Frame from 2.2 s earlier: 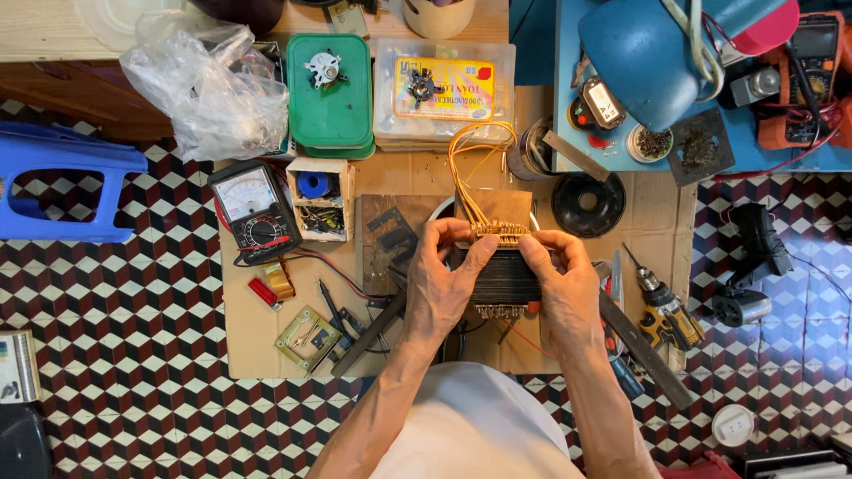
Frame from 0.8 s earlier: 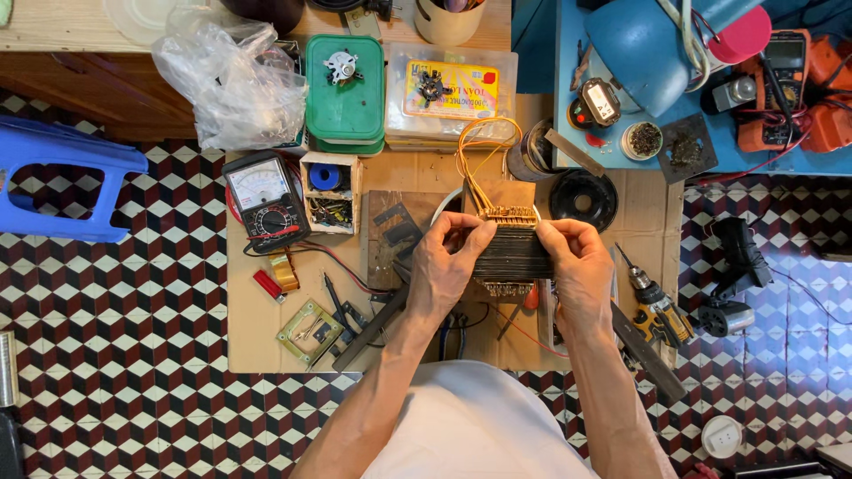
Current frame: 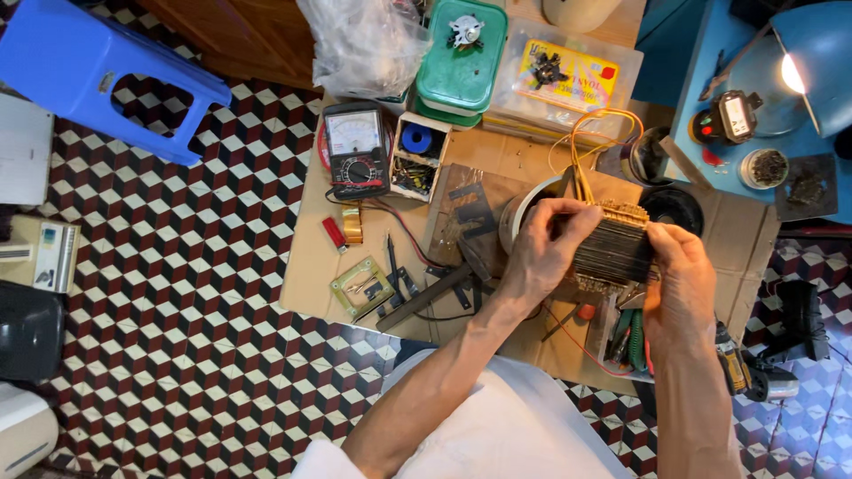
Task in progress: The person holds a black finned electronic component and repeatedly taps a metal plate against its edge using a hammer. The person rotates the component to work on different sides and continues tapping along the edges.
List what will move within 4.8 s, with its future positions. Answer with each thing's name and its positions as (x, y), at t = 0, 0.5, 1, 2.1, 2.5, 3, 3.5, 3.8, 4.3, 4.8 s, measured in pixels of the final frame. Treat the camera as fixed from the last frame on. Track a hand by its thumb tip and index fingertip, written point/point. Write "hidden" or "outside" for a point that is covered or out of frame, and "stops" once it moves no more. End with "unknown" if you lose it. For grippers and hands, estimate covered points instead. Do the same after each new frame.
black finned transformer with yellow wires: (612, 247) (599, 240) (617, 246) (613, 243) (649, 246) (607, 249) (590, 256) (613, 242) (623, 233) (612, 217)
left hand: (578, 216)/(572, 215) (458, 222)/(457, 205) (560, 263)/(585, 203) (565, 259)/(576, 207) (582, 272)/(599, 204) (582, 224)/(556, 250) (616, 201)/(563, 233) (647, 190)/(596, 218) (643, 174)/(592, 205) (434, 235)/(427, 225)
right hand: (654, 228)/(652, 223) (649, 271)/(675, 228) (635, 284)/(674, 222) (635, 282)/(648, 223) (660, 293)/(673, 226) (663, 254)/(633, 224) (629, 275)/(579, 274) (650, 261)/(601, 267) (687, 245)/(621, 257) (682, 298)/(651, 290)

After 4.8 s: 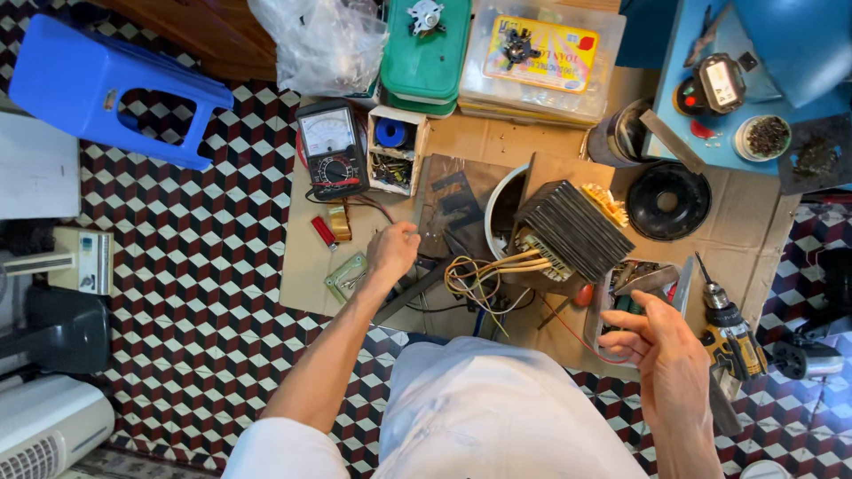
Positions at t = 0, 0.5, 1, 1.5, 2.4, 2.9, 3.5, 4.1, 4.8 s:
E-shaped metal plate: (457, 200) (451, 188) (419, 175) (722, 367) outside outside (846, 188) outside outside
left hand: (418, 235)/(412, 225) (469, 217)/(448, 160) (437, 186)/(427, 172) (547, 299)/(549, 291) (629, 216)/(640, 224) (596, 291)/(608, 184) (533, 283)/(601, 196) (542, 272)/(617, 197) (548, 268)/(611, 195)
right hand: (659, 305)/(634, 294) (627, 394)/(626, 386) (596, 365)/(593, 349) (603, 367)/(608, 319) (699, 268)/(669, 263) (697, 244)/(682, 232) (684, 245)/(671, 233) (691, 255)/(681, 244) (655, 233)/(662, 214)

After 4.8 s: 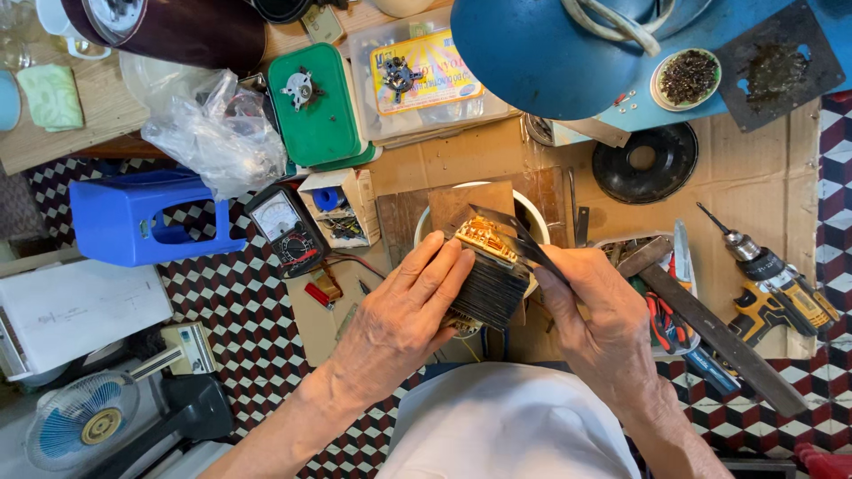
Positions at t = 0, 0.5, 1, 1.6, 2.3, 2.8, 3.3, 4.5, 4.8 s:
E-shaped metal plate: (516, 237) (499, 257) (484, 262) (476, 261) (472, 259) (479, 266) (474, 268) stops
left hand: (447, 333)/(468, 255) (444, 336)/(464, 259) (447, 337)/(465, 260) (449, 338)/(460, 264) (455, 338)/(454, 302) (456, 340)/(455, 301) (455, 338)/(449, 308) stops
right hand: (538, 277)/(539, 254) (533, 285)/(529, 263) (512, 287)/(507, 264) (507, 287)/(497, 264) (519, 298)/(497, 259) (536, 306)/(516, 269) (531, 305)/(511, 269) (516, 303)/(505, 270) (513, 298)/(507, 266)

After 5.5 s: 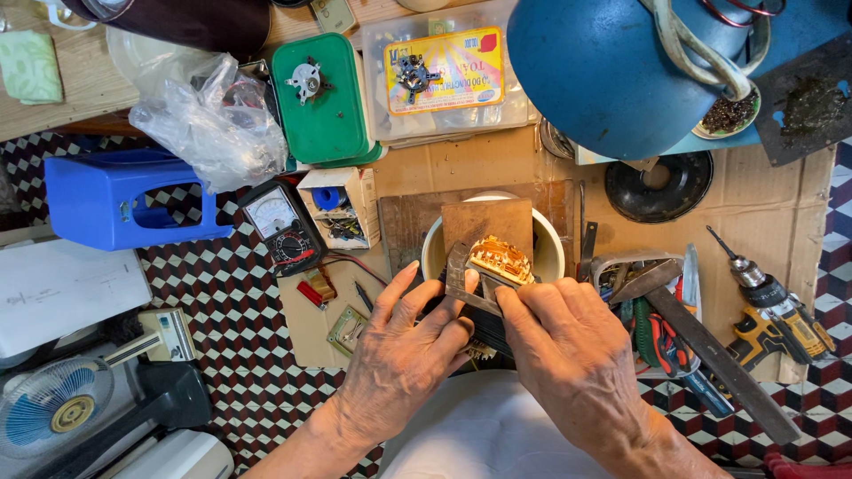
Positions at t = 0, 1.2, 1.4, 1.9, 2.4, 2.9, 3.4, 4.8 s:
black finned transformer with yellow wires: (489, 301) (475, 306) (476, 309) (480, 323) (475, 314) (475, 313) (477, 316) (489, 303)
left hand: (462, 360)/(460, 331) (437, 315)/(435, 274) (452, 288)/(458, 254) (464, 302)/(461, 259) (452, 293)/(459, 257) (461, 291)/(458, 254) (455, 289)/(460, 255) (459, 300)/(447, 239)
right hand: (515, 327)/(503, 287) (509, 327)/(506, 310) (508, 330)/(505, 310) (510, 323)/(501, 299) (510, 324)/(502, 308) (505, 319)/(496, 292) (507, 322)/(504, 307) (533, 339)/(536, 307)

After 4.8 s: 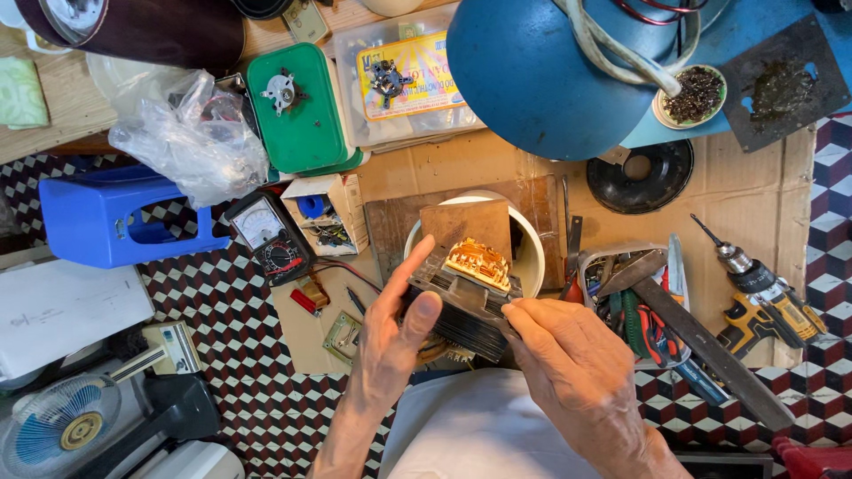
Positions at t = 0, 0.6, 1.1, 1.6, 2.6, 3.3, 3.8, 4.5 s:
black finned transformer with yellow wires: (467, 303) (468, 308) (465, 306) (468, 312) (472, 309) (466, 310) (465, 317) (464, 322)
E-shaped metal plate: (462, 289) (464, 296) (468, 295) (470, 296) (478, 292) (473, 289) (474, 294) (475, 303)
left hand: (433, 303)/(426, 240) (434, 295)/(435, 240) (451, 303)/(435, 242) (458, 303)/(441, 244) (465, 300)/(439, 240) (456, 297)/(441, 240) (456, 298)/(439, 239) (462, 305)/(439, 240)

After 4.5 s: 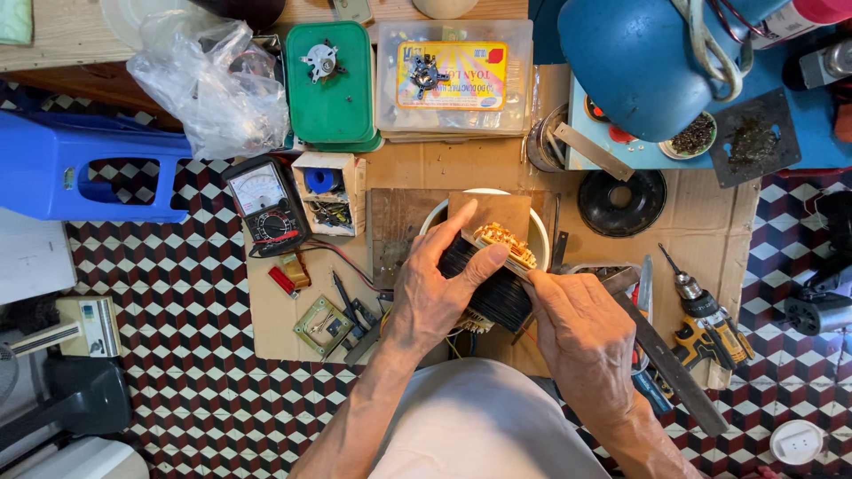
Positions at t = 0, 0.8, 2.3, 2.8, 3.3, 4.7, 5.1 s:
black finned transformer with yellow wires: (493, 279) (492, 281) (504, 292) (512, 293) (446, 316) (411, 305) (454, 319)
hammer with dark steel head and dark handle: (362, 346) (362, 346) (362, 346) (362, 346) (362, 346) (492, 414) (630, 352)
hammer with rusty head and long wooden handle: (660, 351) (660, 351) (654, 352) (652, 348) (629, 332) (634, 427) (634, 427)
left hand: (501, 258)/(469, 209) (502, 256)/(474, 209) (543, 288)/(452, 212) (546, 288)/(469, 213) (516, 301)/(425, 234) outside/(478, 455) (516, 354)/(378, 267)
right hand: (531, 294)/(534, 271) (533, 295)/(534, 274) (605, 314)/(629, 296) (620, 328)/(636, 308) (636, 348)/(669, 323) (456, 440)/(473, 396) (593, 384)/(645, 331)

